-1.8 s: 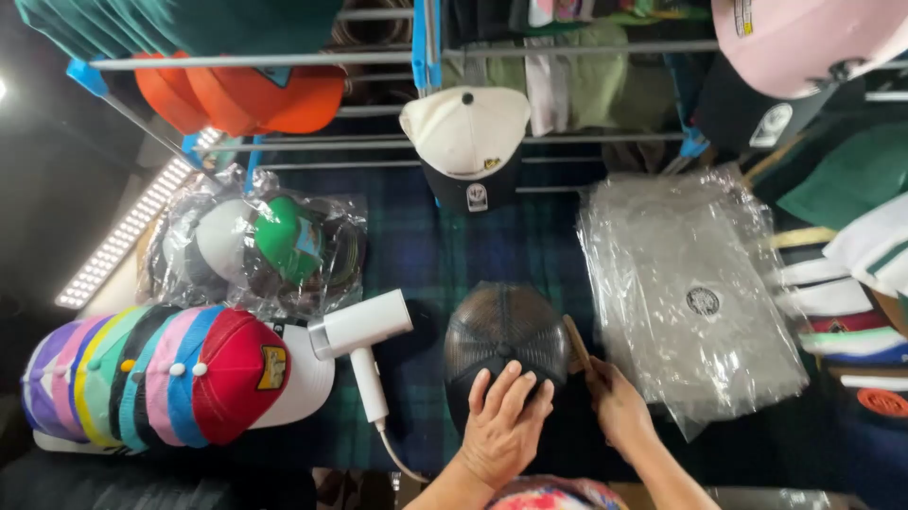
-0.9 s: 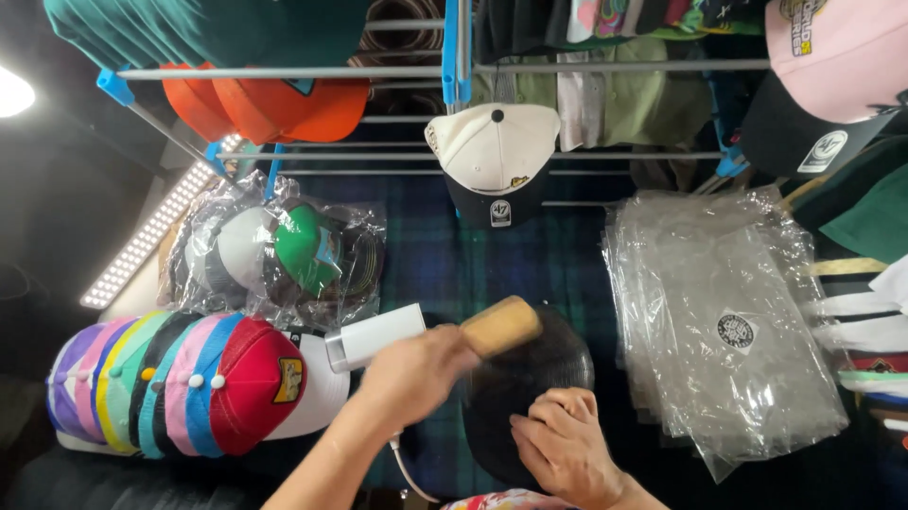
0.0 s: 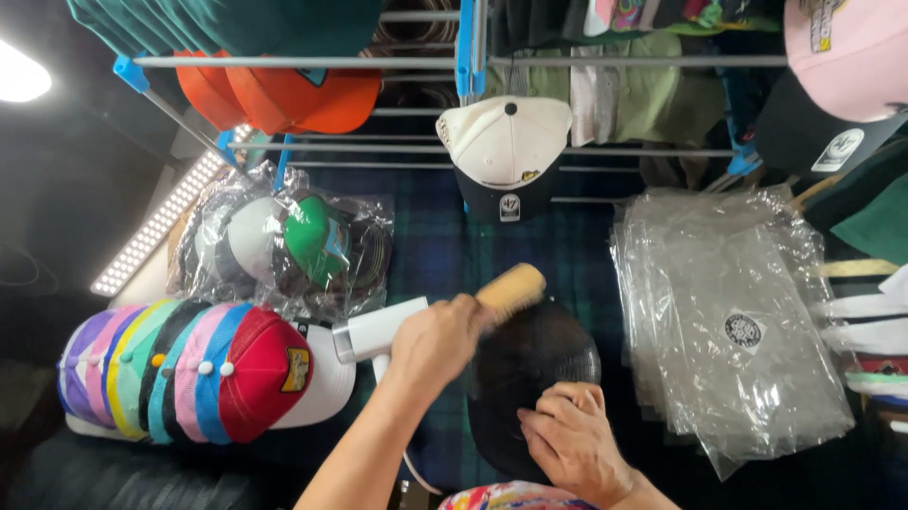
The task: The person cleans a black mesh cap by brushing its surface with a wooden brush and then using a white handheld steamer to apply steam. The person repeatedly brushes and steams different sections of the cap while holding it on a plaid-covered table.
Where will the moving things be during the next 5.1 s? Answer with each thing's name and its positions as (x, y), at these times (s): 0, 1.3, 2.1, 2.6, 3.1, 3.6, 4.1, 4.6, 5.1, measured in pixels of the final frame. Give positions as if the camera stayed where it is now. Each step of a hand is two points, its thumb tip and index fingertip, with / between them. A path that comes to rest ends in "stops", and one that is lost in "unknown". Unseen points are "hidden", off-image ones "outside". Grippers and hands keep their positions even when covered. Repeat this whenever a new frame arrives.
wooden brush: (502, 297) (473, 343) (472, 353) (472, 324) (463, 323) (569, 349) (526, 299) (496, 342) (456, 391)
left hand: (487, 312)/(467, 318) (462, 375)/(460, 390) (460, 387)/(466, 399) (458, 351)/(444, 364) (429, 352)/(435, 342) (547, 350)/(520, 348) (508, 316)/(484, 320) (479, 381)/(468, 395) (450, 420)/(453, 442)
right hand: (526, 423)/(517, 413) (532, 422)/(523, 413) (531, 423)/(523, 412) (528, 426)/(522, 416) (530, 420)/(525, 411) (527, 430)/(523, 419) (534, 434)/(530, 427) (564, 388)/(567, 356) (565, 376)/(571, 334)

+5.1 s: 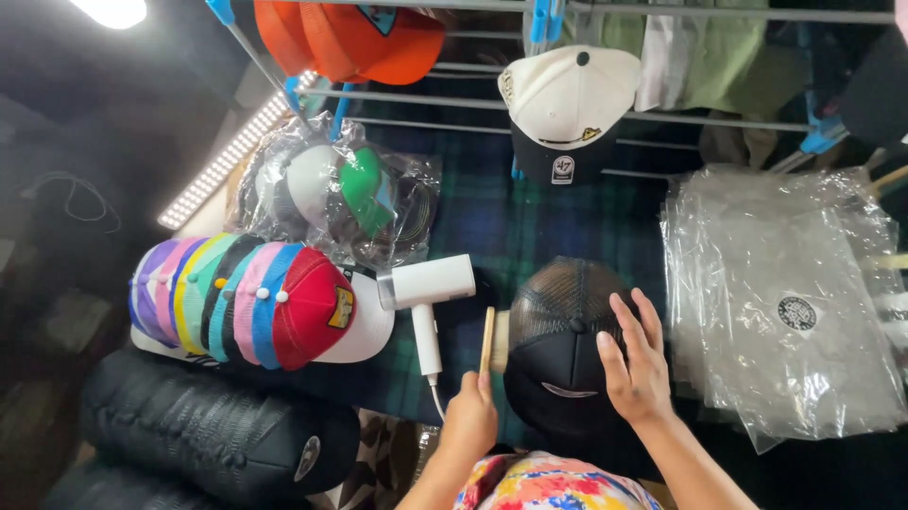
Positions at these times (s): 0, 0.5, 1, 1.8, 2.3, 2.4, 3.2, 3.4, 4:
wooden brush: (491, 348) (538, 332) (515, 300) (566, 279) (603, 308) (590, 259) (490, 329) (485, 363) (553, 360)
left hand: (483, 374)/(483, 396) (517, 369)/(498, 384) (499, 336)/(495, 347) (540, 294)/(515, 302) (569, 310)/(542, 309) (568, 256)/(537, 272) (479, 372)/(480, 384) (475, 392)/(476, 414) (547, 400)/(548, 394)
right hand: (607, 338)/(616, 298) (617, 341)/(625, 304) (621, 341)/(627, 303) (621, 346)/(632, 309) (578, 379)/(583, 374) (581, 376)/(585, 372) (583, 374)/(587, 371) (584, 374)/(588, 369) (582, 410)/(587, 359)

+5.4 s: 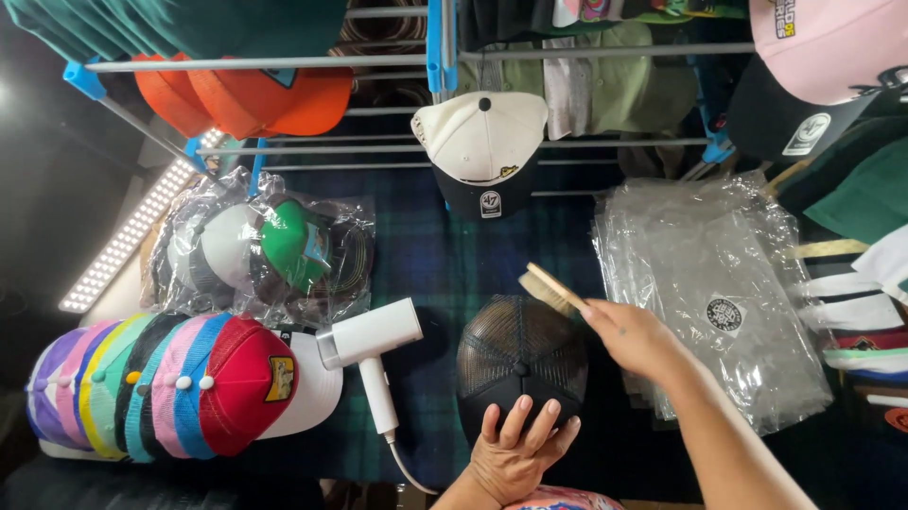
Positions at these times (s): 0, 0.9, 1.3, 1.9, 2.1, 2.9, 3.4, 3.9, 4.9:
wooden brush: (559, 292) (616, 379) (591, 341) (518, 491) (474, 457) (481, 470) (503, 483) (545, 470) (577, 423)
left hand: (565, 435)/(577, 421) (523, 439)/(511, 414) (480, 435)/(475, 425) (467, 431)/(469, 432) (434, 425)/(473, 431) (452, 425)/(459, 437) (469, 432)/(465, 432) (466, 428)/(473, 431) (468, 428)/(473, 429)
right hand: (584, 308)/(584, 303) (632, 425)/(630, 410) (602, 356)/(606, 361) outside/(557, 491) (508, 472)/(510, 453) (514, 487)/(514, 471) (536, 508)/(540, 491) (579, 504)/(588, 502) (587, 474)/(604, 482)

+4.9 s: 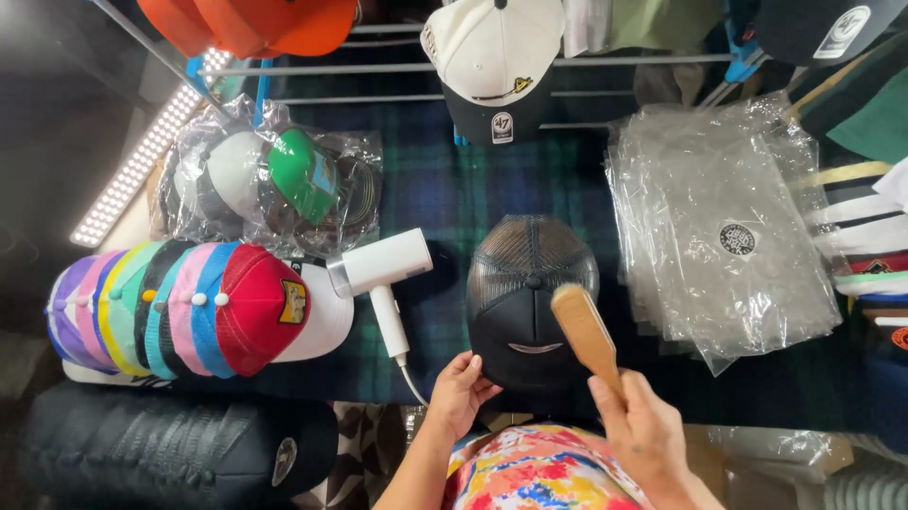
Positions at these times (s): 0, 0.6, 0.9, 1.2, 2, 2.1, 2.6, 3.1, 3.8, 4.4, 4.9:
wooden brush: (590, 341) (609, 333) (559, 342) (620, 276) (629, 323) (634, 330) hidden hidden (644, 348) stops
white handheld steamer: (380, 268) (380, 268) (380, 268) (380, 268) (380, 268) (380, 268) (380, 268) (380, 268) (415, 215) (583, 212) (493, 207)
left hand: (479, 357)/(484, 359) (478, 357)/(479, 359) (477, 357)/(477, 362) (479, 356)/(479, 363) (480, 354)/(478, 360) (480, 352)/(480, 361) (522, 314)/(481, 262) (426, 311)/(375, 302) (415, 253)/(396, 247) (525, 224)/(519, 216) (452, 234)/(447, 210)
right hand: (598, 390)/(615, 398) (613, 369)/(601, 392) (580, 384)/(599, 397) (632, 303)/(637, 346) (643, 371)/(645, 336) (645, 374)/(654, 338) (575, 269)/(586, 232) (597, 277)/(606, 255) (516, 335)/(517, 329) (508, 329)/(510, 323) (511, 324)/(512, 324)

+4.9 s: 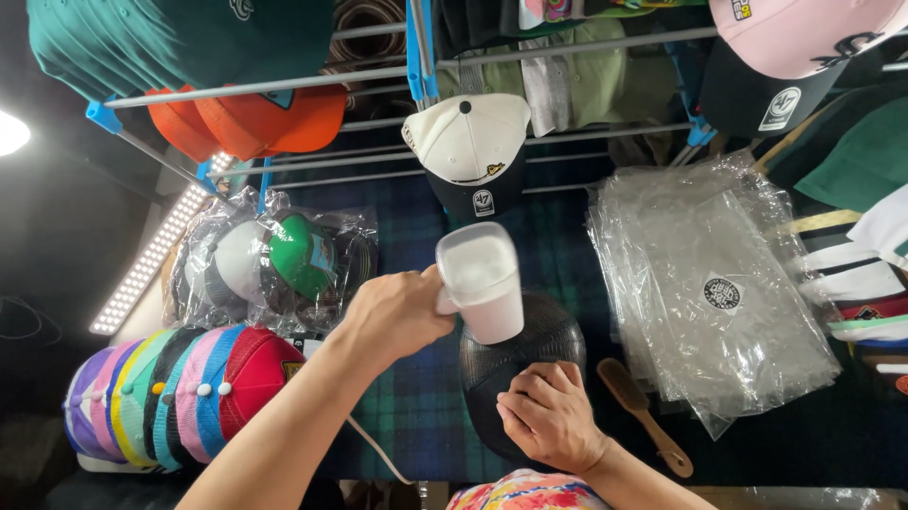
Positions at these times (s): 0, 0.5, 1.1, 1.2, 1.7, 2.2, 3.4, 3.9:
white handheld steamer: (478, 285) (540, 289) (550, 253) (534, 265) (471, 314) (407, 374) (461, 268) (561, 261)
left hand: (439, 317)/(435, 292) (491, 314)/(484, 295) (503, 273)/(498, 261) (485, 284)/(481, 272) (429, 358)/(418, 339) (419, 404)/(415, 410) (428, 304)/(428, 284) (507, 278)/(510, 270)
right hand: (503, 400)/(503, 401) (502, 399)/(501, 398) (501, 402)/(501, 397) (501, 401)/(501, 399) (549, 359)/(548, 338) (552, 351)/(553, 310) (558, 355)/(562, 315) (560, 358)/(582, 311)

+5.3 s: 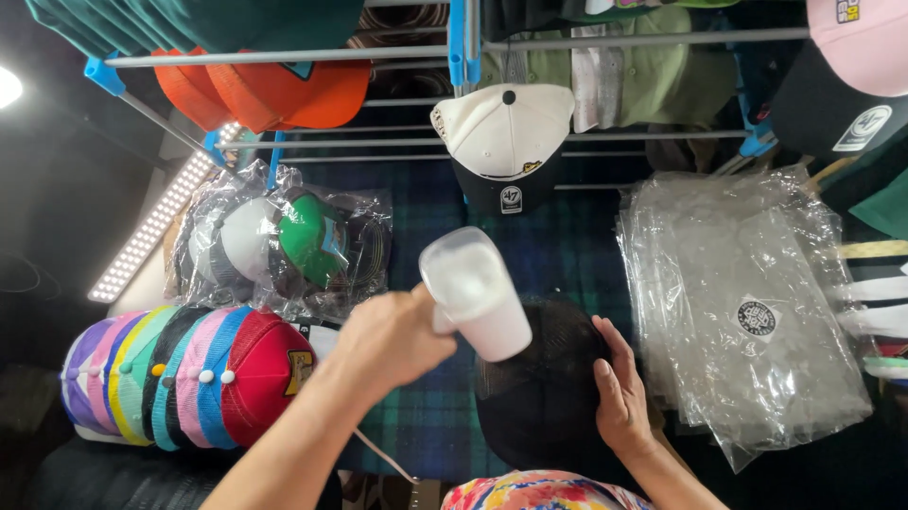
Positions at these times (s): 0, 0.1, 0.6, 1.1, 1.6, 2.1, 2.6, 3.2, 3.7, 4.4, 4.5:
white handheld steamer: (474, 296) (514, 314) (447, 275) (423, 374) (420, 382) (432, 361) (544, 309) (417, 371) (496, 286) (659, 307) (683, 333)
left hand: (438, 340)/(433, 304) (469, 356)/(457, 329) (428, 305)/(424, 307) (432, 406)/(425, 408) (429, 413)/(423, 417) (421, 409)/(408, 408) (491, 345)/(477, 340) (420, 403)/(414, 402) (473, 339)/(453, 318) (624, 434)/(628, 416) (568, 412)/(548, 374)
right hand: (604, 363)/(603, 322) (601, 362)/(599, 323) (598, 354)/(590, 323) (599, 354)/(595, 316) (598, 355)/(596, 316) (594, 354)/(594, 316) (592, 355)/(589, 316) (607, 342)/(595, 313) (608, 348)/(616, 324) (673, 369)/(663, 352) (706, 394)/(693, 358)

